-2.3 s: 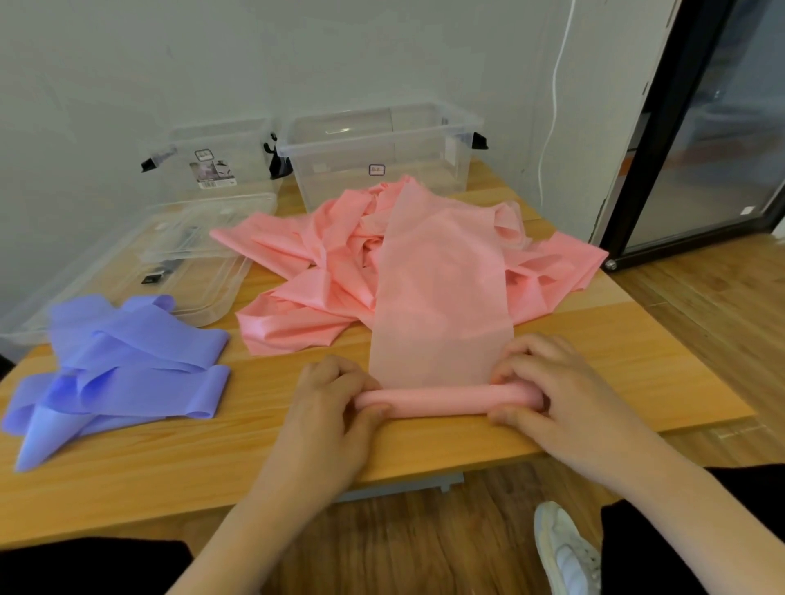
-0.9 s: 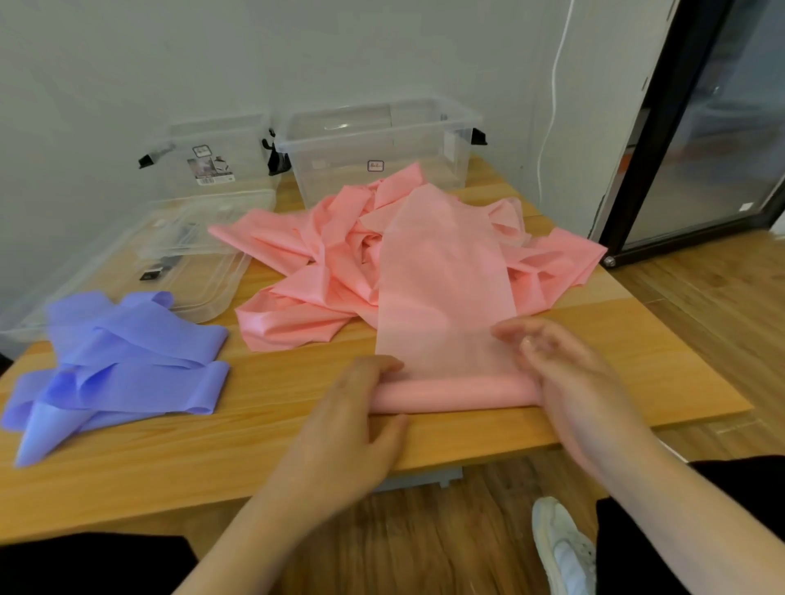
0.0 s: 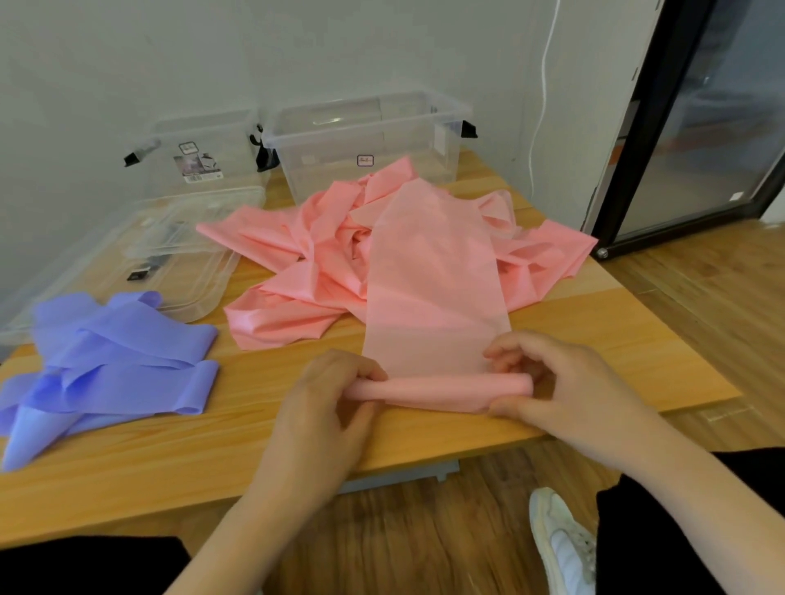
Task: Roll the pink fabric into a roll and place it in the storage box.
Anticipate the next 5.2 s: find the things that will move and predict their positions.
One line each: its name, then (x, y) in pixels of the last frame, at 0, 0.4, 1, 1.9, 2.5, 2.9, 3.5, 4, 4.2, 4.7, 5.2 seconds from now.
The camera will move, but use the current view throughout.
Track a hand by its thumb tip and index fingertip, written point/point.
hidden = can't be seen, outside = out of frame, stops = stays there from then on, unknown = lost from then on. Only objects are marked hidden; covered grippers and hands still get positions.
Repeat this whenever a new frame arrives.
pink fabric strip: (442, 386) (447, 384) (450, 400) (450, 406) (449, 380) (458, 369) (457, 359) (452, 383) (448, 379) (446, 371) (448, 381)
left hand: (376, 405)/(390, 378) (375, 416)/(401, 369) (355, 406)/(406, 343) (392, 397)/(401, 379) (388, 379)/(397, 350) (395, 373)/(400, 371) (401, 366)/(410, 354) (411, 393)/(406, 380) (395, 385)/(402, 368) (390, 386)/(410, 365) (407, 407)/(404, 384)
right hand: (481, 409)/(481, 364) (506, 385)/(490, 376) (495, 429)/(505, 412) (501, 398)/(499, 398) (501, 374)/(496, 373) (491, 382)/(481, 352) (490, 369)/(478, 347) (490, 377)/(491, 369) (499, 386)/(478, 355) (490, 375)/(475, 356) (487, 360)/(494, 339)

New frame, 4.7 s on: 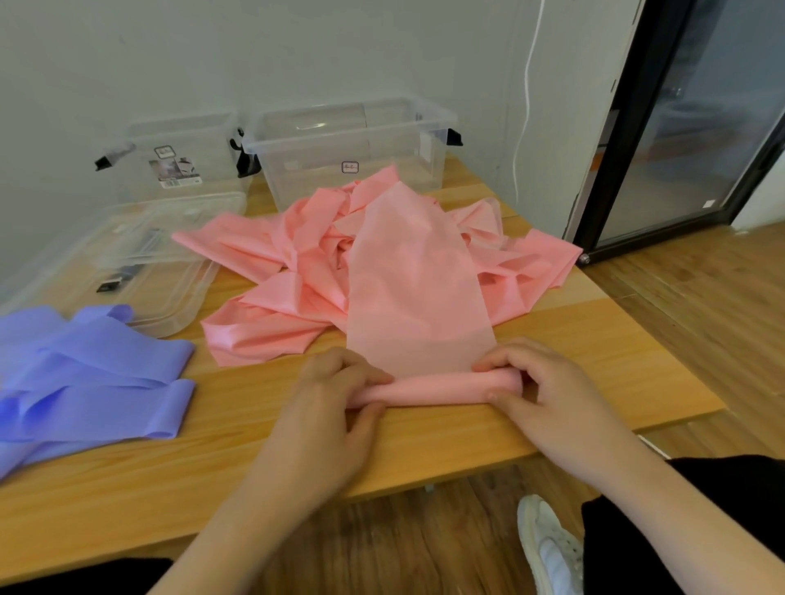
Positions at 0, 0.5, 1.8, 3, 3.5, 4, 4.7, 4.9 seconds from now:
pink fabric strip: (435, 388) (437, 398) (442, 389) (446, 396) (447, 403) (448, 404) (442, 399) (450, 401)
left hand: (378, 404)/(398, 381) (395, 427)/(391, 402) (397, 397)/(399, 372) (403, 413)/(392, 401) (373, 335)/(371, 334) (388, 310)/(389, 316) (320, 259)/(317, 221) (428, 394)/(428, 361)
right hand: (480, 390)/(465, 372) (476, 376)/(484, 353) (470, 408)/(462, 361) (477, 396)/(469, 386) (491, 411)/(477, 398) (493, 416)/(482, 400) stops

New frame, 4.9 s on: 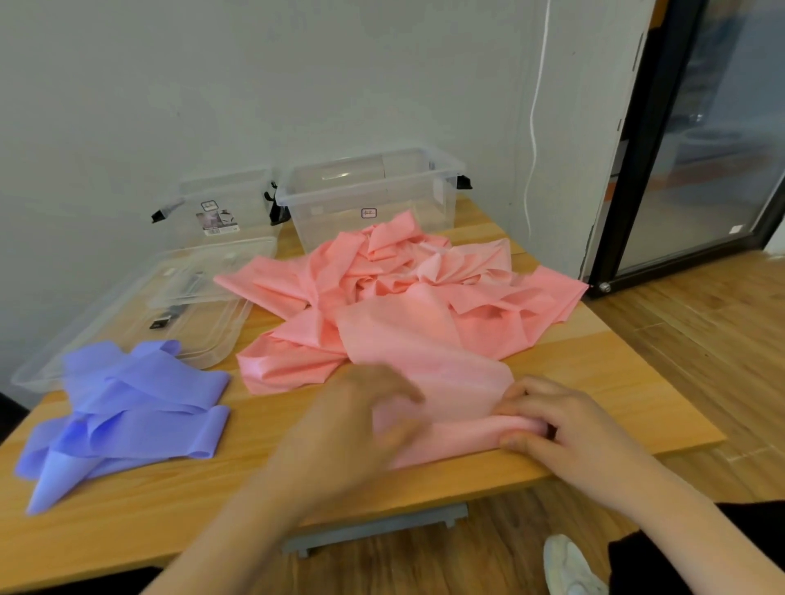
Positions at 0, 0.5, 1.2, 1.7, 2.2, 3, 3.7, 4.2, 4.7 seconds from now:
pink fabric strip: (454, 429) (435, 450) (423, 444) (422, 432) (420, 428) (415, 408) (409, 399) (417, 410) (415, 404)
left hand: (430, 422)/(432, 392) (394, 475)/(402, 460) (379, 443)/(394, 427) (390, 448)/(386, 435) (380, 444)/(383, 419) (372, 414)/(363, 399) (353, 417)/(367, 364) (349, 391)/(365, 382) (365, 401)/(371, 390)
right hand: (491, 441)/(483, 431) (475, 448)/(456, 425) (467, 442)/(445, 418) (459, 422)/(447, 403) (454, 425)/(439, 394) (446, 415)/(440, 382) (452, 378)/(443, 343) (465, 377)/(456, 381) (447, 399)/(436, 382)

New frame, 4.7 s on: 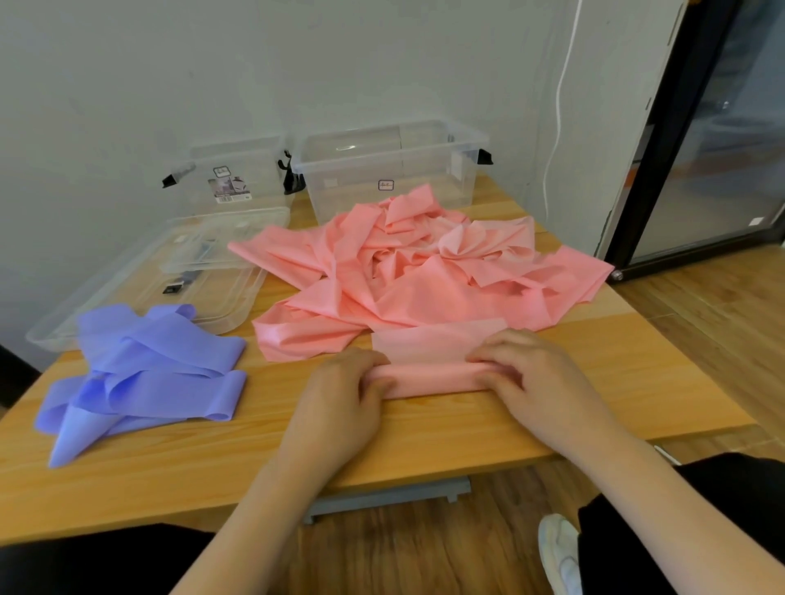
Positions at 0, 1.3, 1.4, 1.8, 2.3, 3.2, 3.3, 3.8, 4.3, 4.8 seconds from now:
pink fabric strip: (435, 375) (386, 278) (362, 259) (330, 158) (339, 107) (326, 188) (325, 194) stops
pink fabric strip: (488, 238) (488, 238) (488, 238) (488, 238) (488, 238) (488, 238) (488, 238) (488, 238) (488, 238) (448, 229)
left hand: (384, 371)/(390, 361) (377, 273)/(386, 254) (358, 247)/(365, 229) (327, 130)/(336, 122) (338, 90)/(341, 97) unknown
right hand: (469, 372)/(457, 355) (404, 325)/(411, 311) (386, 312)/(399, 276) (336, 180)/(336, 181) (339, 116)/(340, 110) unknown

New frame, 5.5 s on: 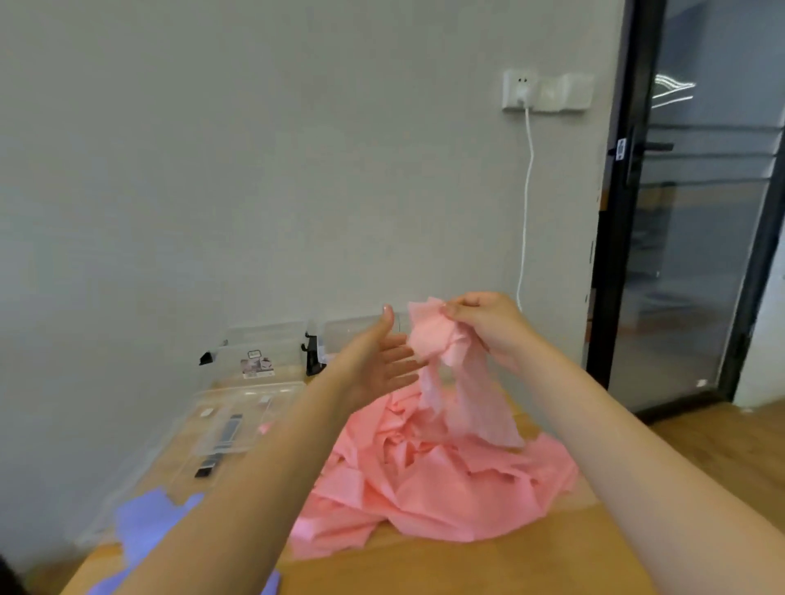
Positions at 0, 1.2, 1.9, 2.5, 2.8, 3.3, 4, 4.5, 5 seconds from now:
pink fabric strip: (460, 362) (386, 396) (402, 347) (377, 290) (370, 251) (394, 309) (376, 273) (366, 280) (365, 270)
left hand: (391, 307)/(418, 341) (370, 327)/(362, 311) (386, 312)/(394, 317) (371, 231)/(362, 201) (341, 167)/(337, 146) (369, 281)/(382, 281) (339, 206)/(332, 184) (344, 234)/(366, 239) (333, 199)/(350, 197)
right hand: (439, 310)/(442, 314) (364, 334)/(382, 349) (377, 253)/(377, 257) (366, 213)/(363, 237) (388, 197)/(376, 187) (370, 245)/(368, 233) (390, 244)/(391, 239) (364, 199)/(362, 203) (420, 191)/(397, 216)

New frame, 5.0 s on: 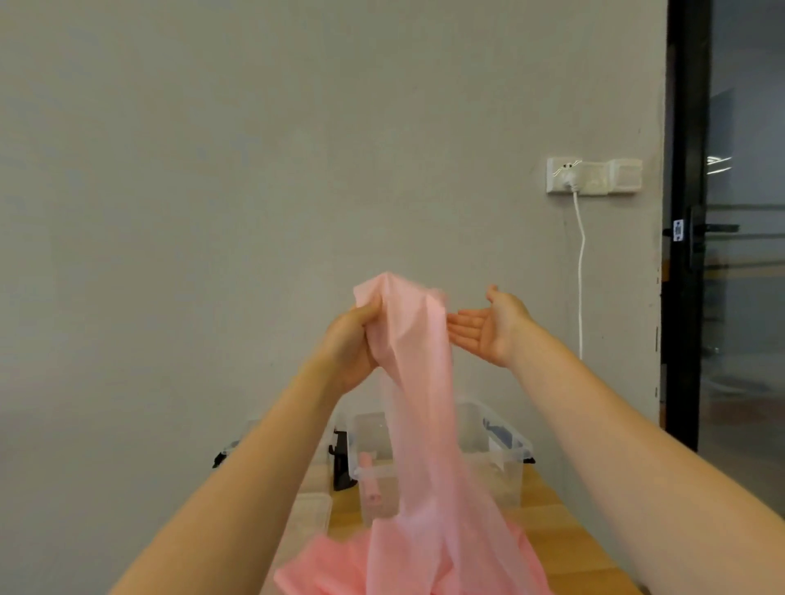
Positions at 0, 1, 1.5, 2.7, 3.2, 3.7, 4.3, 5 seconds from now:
pink fabric strip: (420, 386) (427, 400) (409, 407) (430, 500) outside outside outside outside
left hand: (383, 301)/(403, 299) (398, 363)/(421, 363) (400, 317)/(408, 294) (377, 357)/(384, 366) (400, 532)/(383, 504) outside outside outside
right hand: (481, 290)/(451, 315) (436, 317)/(432, 310) (453, 303)/(424, 354) (488, 364)/(475, 361) (439, 510)/(447, 500) outside outside outside

